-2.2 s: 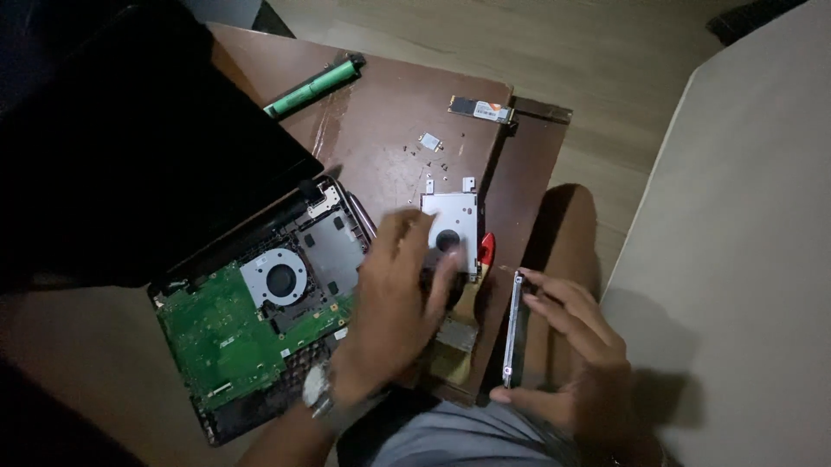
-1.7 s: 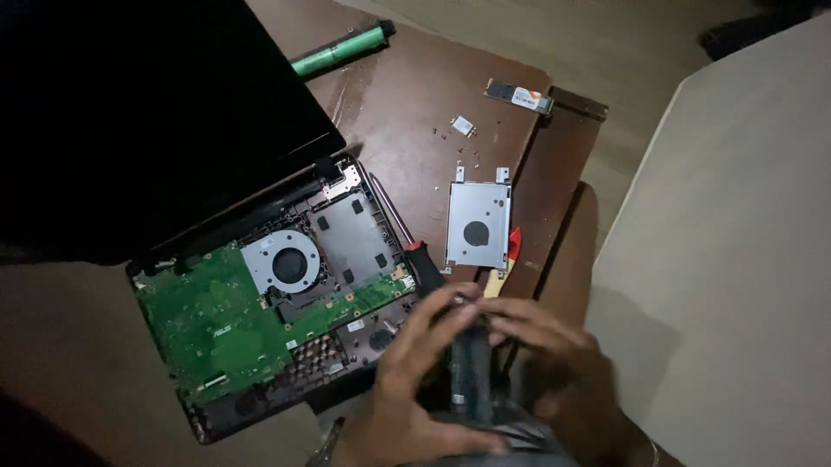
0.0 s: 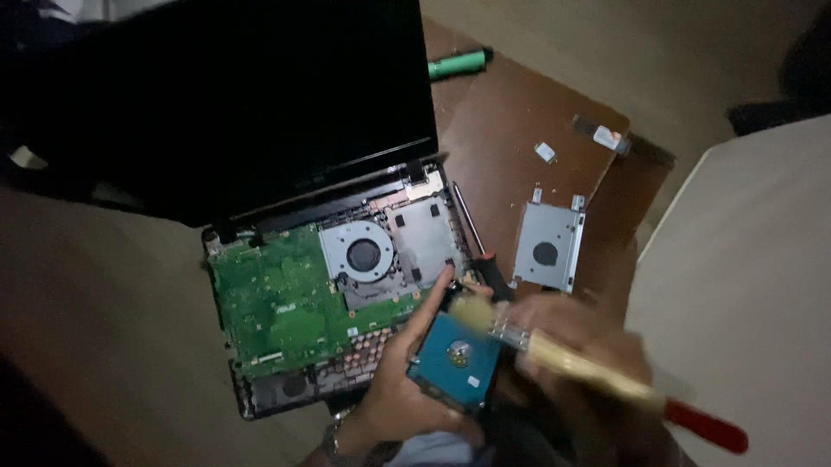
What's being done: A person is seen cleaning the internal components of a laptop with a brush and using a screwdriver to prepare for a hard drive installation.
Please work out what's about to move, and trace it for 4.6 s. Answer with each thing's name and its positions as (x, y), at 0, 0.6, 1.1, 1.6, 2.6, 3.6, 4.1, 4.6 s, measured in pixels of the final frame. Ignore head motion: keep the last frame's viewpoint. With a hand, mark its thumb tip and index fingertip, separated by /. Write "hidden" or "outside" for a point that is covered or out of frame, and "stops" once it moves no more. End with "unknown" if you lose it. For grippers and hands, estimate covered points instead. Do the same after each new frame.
2.5-inch hard drive with blue circuit board: (457, 353) (429, 324) (429, 310) (409, 319) (371, 349) (424, 329) (456, 343) (379, 327)
wooden paintbrush with red tip: (571, 365) (494, 400) (480, 381) (508, 341) (490, 318) (571, 356) (580, 344) (521, 367)
left hand: (482, 436)/(441, 268) (372, 332)/(455, 286) (379, 318)/(459, 293) (369, 361)/(432, 274) (378, 432)/(351, 277) (431, 405)/(398, 259) (457, 416)/(449, 281) (345, 355)/(405, 275)
right hand: (526, 362)/(523, 328) (482, 395)/(477, 367) (486, 364)/(465, 340) (490, 349)/(477, 331) (436, 340)/(422, 314) (557, 378)/(519, 336) (588, 360)/(583, 334) (491, 382)/(462, 354)

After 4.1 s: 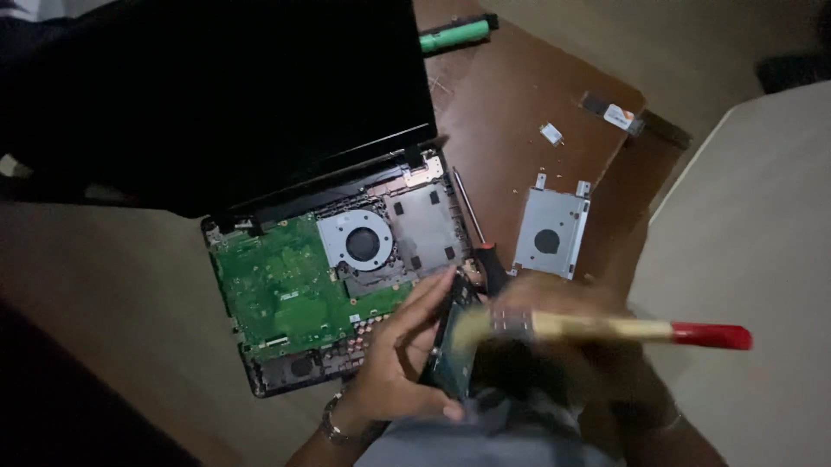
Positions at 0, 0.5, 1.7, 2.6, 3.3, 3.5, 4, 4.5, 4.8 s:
2.5-inch hard drive with blue circuit board: (454, 340) (380, 325) (392, 315) (389, 309) (383, 305) (366, 311) (328, 336) (280, 356) (282, 351)
wooden paintbrush with red tip: (578, 328) (516, 365) (536, 354) (457, 404) (486, 333) (456, 347) (542, 266) (484, 268) (377, 389)
left hand: (455, 412)/(448, 275) (347, 358)/(405, 269) (384, 304)/(378, 299) (338, 313)/(387, 252) (339, 305)/(376, 252) (335, 309)/(370, 248) (291, 327)/(342, 270) (234, 350)/(291, 288) (236, 350)/(296, 283)
right hand: (584, 343)/(581, 318) (488, 378)/(460, 350) (491, 352)/(488, 313) (427, 351)/(411, 335) (453, 350)/(437, 288) (457, 339)/(433, 294) (564, 247)/(557, 229) (449, 290)/(439, 287) (361, 400)/(345, 387)

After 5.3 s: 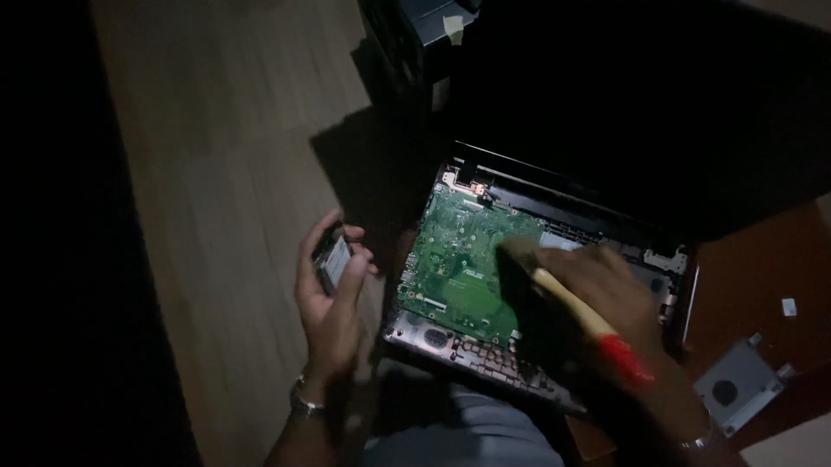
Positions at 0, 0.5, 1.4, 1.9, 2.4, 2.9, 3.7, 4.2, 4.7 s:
2.5-inch hard drive with blue circuit board: (334, 259) (392, 275) (387, 274) (385, 267) stops
wooden paintbrush with red tip: (569, 301) (496, 349) (442, 364) (471, 385) (587, 394) (637, 398) (593, 315) (616, 303) (604, 301)
left hand: (361, 262)/(344, 220) (420, 283)/(409, 239) (393, 265)/(402, 240) (412, 274)/(403, 238) stops
right hand: (541, 310)/(542, 264) (490, 332)/(469, 299) (437, 347)/(415, 331) (471, 395)/(449, 341) (600, 424)/(565, 372) (596, 400)/(607, 364) (591, 308)/(585, 290) (608, 303)/(602, 272) (601, 328)/(602, 270)

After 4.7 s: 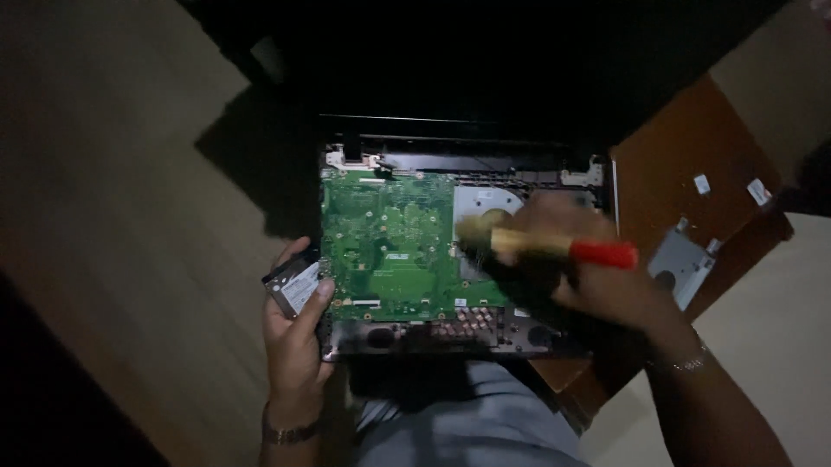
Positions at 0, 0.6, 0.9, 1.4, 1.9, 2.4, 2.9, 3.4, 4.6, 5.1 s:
2.5-inch hard drive with blue circuit board: (295, 284) (302, 285) (302, 285) (266, 285) (249, 324) (505, 341) (569, 328) (625, 362) (604, 355) (570, 332)
gray metal hard drive caddy: (679, 269) (679, 269) (679, 269) (679, 269) (679, 269) (679, 269) (679, 269) (679, 269) (631, 329) (582, 317)
wooden paintbrush with red tip: (535, 243) (447, 160) (402, 190) (798, 208) (725, 112) (687, 114) (679, 120) stops
left hand: (331, 282)/(307, 245) (333, 283)/(313, 244) (333, 285)/(314, 246) (297, 281)/(267, 251) (272, 312)/(224, 266) (473, 309)/(522, 271) (535, 286)/(585, 265) (688, 370)/(647, 294) (648, 375)/(607, 293) (622, 346)/(575, 285)
right hand: (540, 270)/(525, 211) (477, 172)/(458, 151) (427, 198)/(397, 165) (747, 221)/(760, 197) (695, 126)/(729, 107) (672, 125)/(709, 100) (675, 311)/(678, 299) (603, 395)/(642, 336) (665, 375)/(647, 377) (612, 364)/(600, 359)

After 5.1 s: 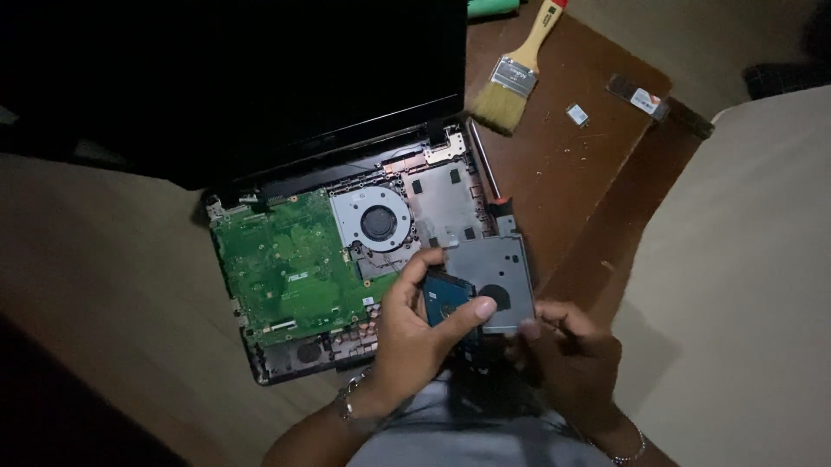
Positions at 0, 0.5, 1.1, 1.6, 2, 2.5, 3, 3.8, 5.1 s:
2.5-inch hard drive with blue circuit board: (448, 304) (465, 330) (476, 329) (499, 309) (494, 285) (480, 291) (511, 324) (469, 343) (488, 346)
gray metal hard drive caddy: (492, 283) (490, 291) (414, 274) (427, 280) (440, 293) (436, 301) (467, 302) (448, 342) (478, 305)
left hand: (488, 305)/(455, 257) (448, 287)/(449, 280) (360, 250)/(391, 244) (373, 242)/(456, 237) (397, 249)/(453, 242) (414, 251)/(467, 253) (437, 266)/(479, 268) (429, 264)/(469, 251) (480, 331)/(492, 301)
right hand: (530, 322)/(525, 318) (485, 355)/(519, 288) (501, 354)/(500, 306) (526, 329)/(533, 304) (503, 322)/(546, 245) (505, 315)/(522, 243) (532, 323)/(505, 300) (444, 315)/(427, 309) (508, 330)/(526, 302)

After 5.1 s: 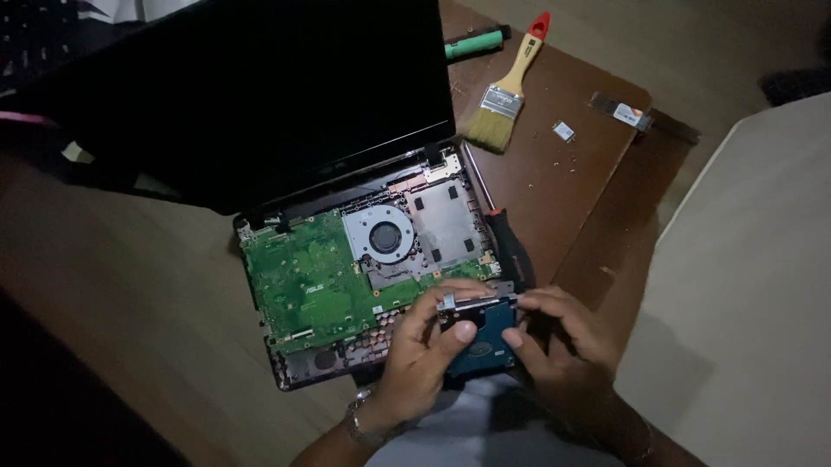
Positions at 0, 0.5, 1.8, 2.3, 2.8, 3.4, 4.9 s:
2.5-inch hard drive with blue circuit board: (483, 342) (498, 397) (469, 302) (482, 286) (498, 242) hidden hidden
gray metal hard drive caddy: (478, 309) (495, 358) (464, 280) (496, 243) (530, 196) (448, 206) (443, 215)
left hand: (470, 324)/(483, 299) (475, 379)/(503, 352) (462, 308)/(457, 281) (458, 301)/(421, 246) (421, 296)/(416, 282) (425, 292)/(418, 268) (428, 292)/(426, 267)
right hand: (505, 331)/(520, 304) (511, 372)/(526, 344) (474, 328)/(478, 263) (516, 232)/(518, 195) (560, 184)/(563, 165) (466, 190)/(464, 171) (453, 195)/(440, 168)

